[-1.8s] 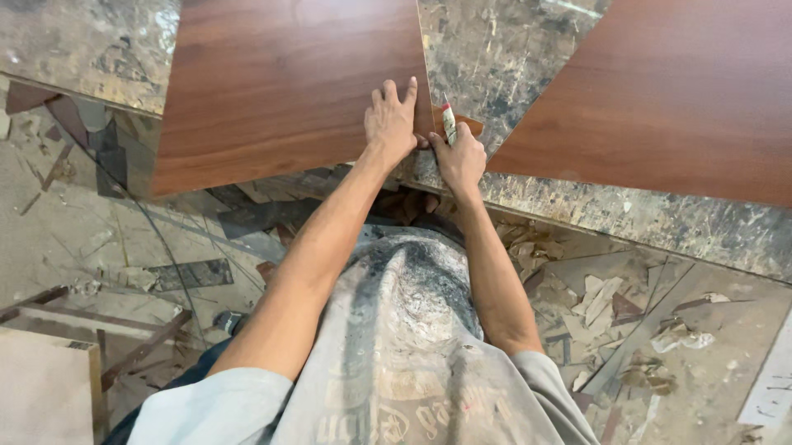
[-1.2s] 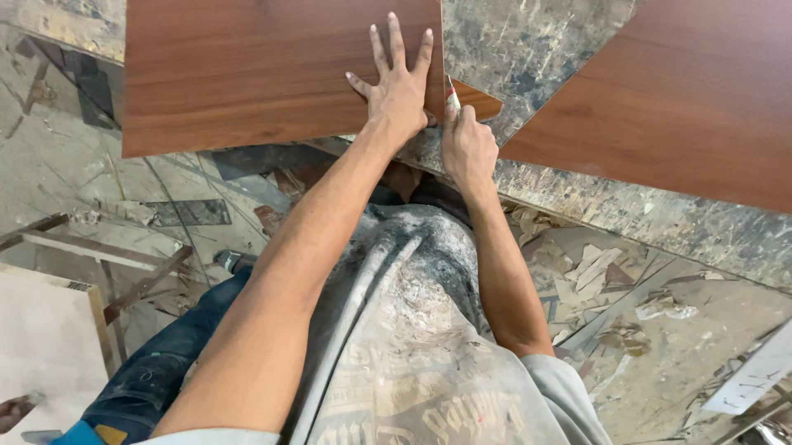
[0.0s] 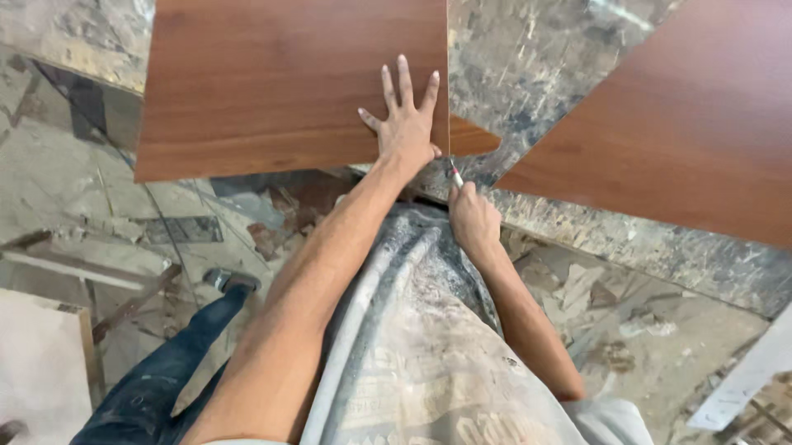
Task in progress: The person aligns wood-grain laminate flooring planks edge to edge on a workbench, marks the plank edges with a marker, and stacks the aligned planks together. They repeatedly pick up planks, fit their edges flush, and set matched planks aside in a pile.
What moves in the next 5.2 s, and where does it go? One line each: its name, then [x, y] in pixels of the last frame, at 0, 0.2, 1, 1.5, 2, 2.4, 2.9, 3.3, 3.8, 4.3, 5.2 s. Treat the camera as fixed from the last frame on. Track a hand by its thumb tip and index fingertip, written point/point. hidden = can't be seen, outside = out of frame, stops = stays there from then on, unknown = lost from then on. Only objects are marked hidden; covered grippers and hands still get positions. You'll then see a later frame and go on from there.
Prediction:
red and white utility knife: [455, 177] [463, 163] [455, 140] [462, 175] [488, 92] [553, 54] [539, 119] [506, 109] outside outside [461, 139]
five-sided wood-grain laminate panel pair: [297, 74] [297, 74] [297, 74] [297, 74] [297, 74] [297, 74] [297, 74] [266, 55] outside outside [303, 37]
small wood-grain laminate offcut: [470, 136] [470, 136] [470, 136] [470, 136] [467, 125] [507, 61] [726, 40] stops
left hand: [440, 156]/[438, 72] [437, 154]/[434, 69] [432, 157]/[435, 76] [437, 151]/[437, 73] [435, 140]/[447, 78] [439, 130]/[448, 66] [435, 125]/[435, 60] [423, 70]/[417, 26] [413, 74]/[405, 28] [283, 4]/outside [167, 179]/[139, 152]
right hand: [450, 190]/[463, 202] [459, 172]/[469, 182] [449, 153]/[462, 165] [456, 181]/[468, 190] [473, 116]/[500, 108] [521, 66]/[525, 72] [521, 116]/[524, 110] [499, 107]/[509, 98] outside [435, 2]/[456, 3] [454, 142]/[463, 131]

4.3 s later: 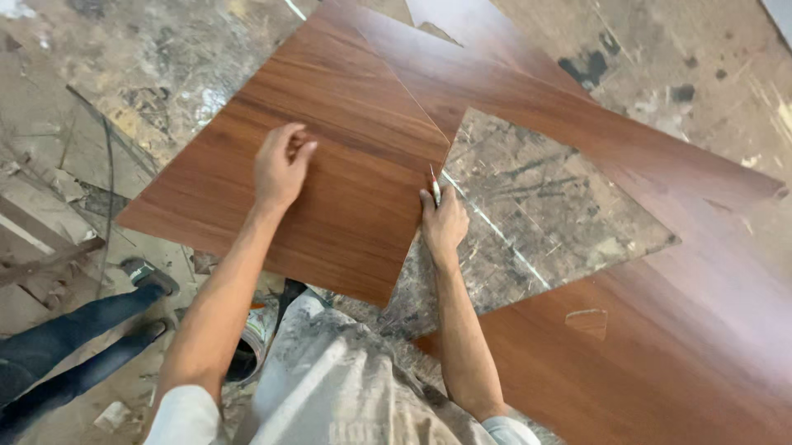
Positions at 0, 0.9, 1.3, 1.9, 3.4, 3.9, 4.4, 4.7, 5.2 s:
red and white utility knife: [436, 190] [404, 290] [407, 284] [407, 282] [396, 271] [391, 285] [420, 79] [363, 25] [363, 24]
five-sided wood-grain laminate panel pair: [309, 167] [313, 193] [314, 186] [322, 170] [321, 164] [297, 169] stops
left hand: [311, 151]/[301, 133] [144, 212]/[132, 181] [142, 206]/[137, 185] [137, 205]/[134, 184] [189, 190]/[158, 151] [390, 148]/[355, 64] [388, 172]/[360, 84] [388, 173]/[362, 84] [391, 173]/[366, 84]
right hand: [424, 192]/[439, 197] [397, 291]/[408, 284] [397, 286]/[407, 280] [396, 284]/[405, 282] [397, 286]/[403, 249] [393, 294]/[399, 260] [413, 100]/[414, 104] [361, 31]/[382, 41] [365, 32]/[389, 41]

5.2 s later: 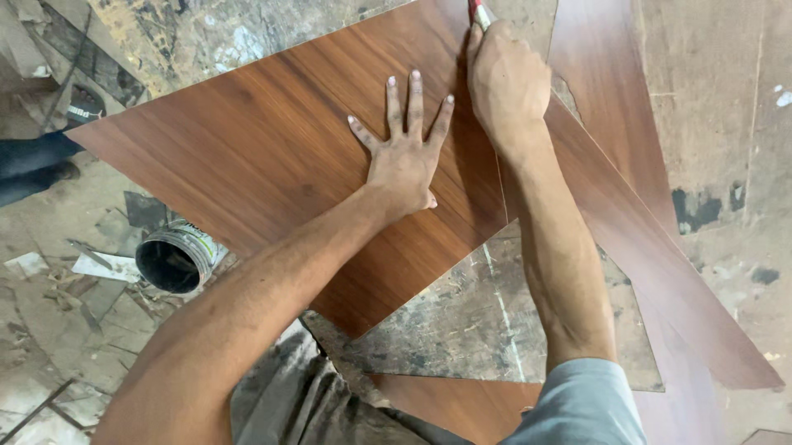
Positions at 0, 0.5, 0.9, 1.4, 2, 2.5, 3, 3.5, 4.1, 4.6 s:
red and white utility knife: [479, 14] [515, 268] [506, 105] [486, 61] [599, 177] [602, 146] [779, 206] [450, 316] [431, 345] [431, 345]
five-sided wood-grain laminate panel pair: [322, 155] [322, 155] [322, 155] [322, 155] [322, 155] [322, 155] [322, 155] [334, 155] [326, 187] [311, 227]
long tapered laminate offcut: [625, 216] [625, 216] [625, 216] [625, 216] [625, 216] [617, 221] [708, 194] [759, 244] stops
left hand: [428, 207]/[449, 96] [430, 212]/[449, 102] [427, 206]/[453, 100] [429, 210]/[456, 105] [429, 204]/[474, 105] [428, 180]/[481, 103] [431, 193]/[484, 102] [453, 175]/[481, 98] [156, 130]/[124, 66] [171, 201]/[145, 150]
right hand: [477, 28]/[497, 50] [510, 284]/[529, 295] [503, 116]/[512, 135] [482, 95]/[501, 109] [586, 194]/[595, 181] [564, 169]/[580, 145] [725, 223]/[750, 224] [448, 299]/[479, 300] [396, 292]/[413, 288] [402, 321]/[419, 324]

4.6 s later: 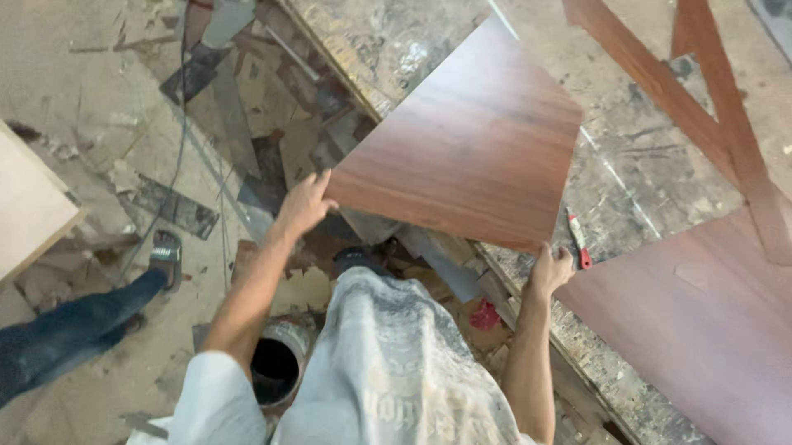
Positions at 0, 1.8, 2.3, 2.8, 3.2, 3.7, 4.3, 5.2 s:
five-sided wood-grain laminate panel pair: [476, 148] outside outside outside outside outside outside outside
left hand: [344, 204]/[331, 163] [133, 11]/[146, 5] outside/[14, 35] outside outside outside outside outside
right hand: [542, 238]/[554, 242] outside unknown

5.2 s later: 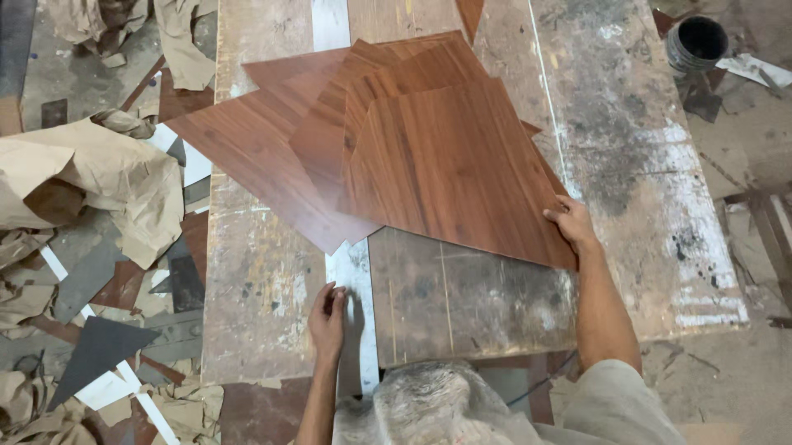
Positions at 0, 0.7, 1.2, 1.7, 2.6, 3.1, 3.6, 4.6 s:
five-sided wood-grain laminate panel pair: [452, 173] [430, 148] [398, 188] [426, 176] [482, 273] [548, 283] [535, 295] [657, 284]
angular wood-grain laminate panel: [415, 74] [415, 74] [393, 186] [410, 159] [465, 257] [557, 266] [533, 284] [653, 271]
left hand: [339, 295]/[334, 283] [367, 172]/[332, 164] [311, 161]/[296, 161] [454, 103]/[438, 83] [485, 349]/[497, 336] [436, 281]/[434, 258] [415, 293]/[417, 273] [524, 285]/[519, 240]
right hand: [540, 209]/[547, 191] [511, 161]/[540, 152] [490, 211]/[494, 221] [404, 264]/[400, 261] [607, 329]/[610, 306] [630, 323]/[644, 302] [633, 341]/[640, 324] [752, 317]/[736, 296]

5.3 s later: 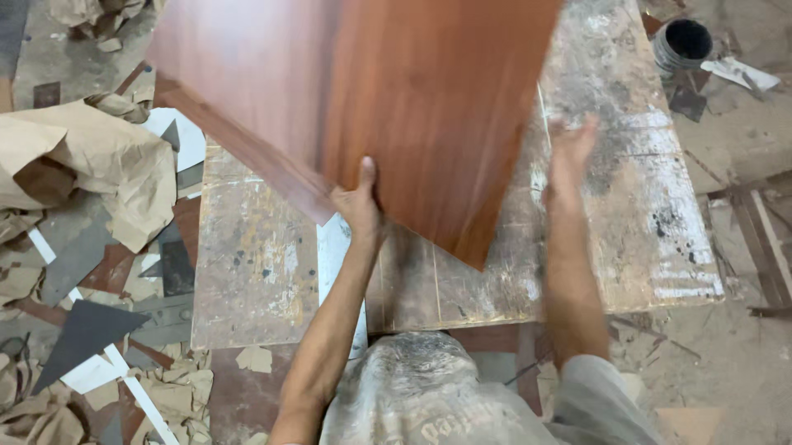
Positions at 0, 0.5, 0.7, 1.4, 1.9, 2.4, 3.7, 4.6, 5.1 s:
five-sided wood-grain laminate panel pair: [384, 93] [342, 181] [374, 153] [394, 155] [412, 117] [554, 179] [550, 244] [566, 188] [509, 204]
angular wood-grain laminate panel: [381, 95] [342, 179] [373, 151] [394, 152] [413, 114] [550, 177] [551, 244] [568, 187] [508, 203]
angular wood-grain laminate panel: [399, 110] [399, 110] [399, 110] [410, 68] [421, 111] [554, 176] [560, 247] [576, 190] [516, 207]
left hand: [366, 162]/[354, 150] [362, 228]/[366, 236] [393, 239]/[377, 245] [322, 180]/[310, 191] [326, 69]/[310, 68] unknown
right hand: [559, 115]/[594, 112] [424, 175]/[425, 176] [446, 124]/[450, 119] [465, 113]/[482, 111] [489, 205]/[482, 206] [460, 220]/[439, 222] [667, 298]/[658, 284] [714, 263]/[718, 259] [524, 302]/[503, 283]

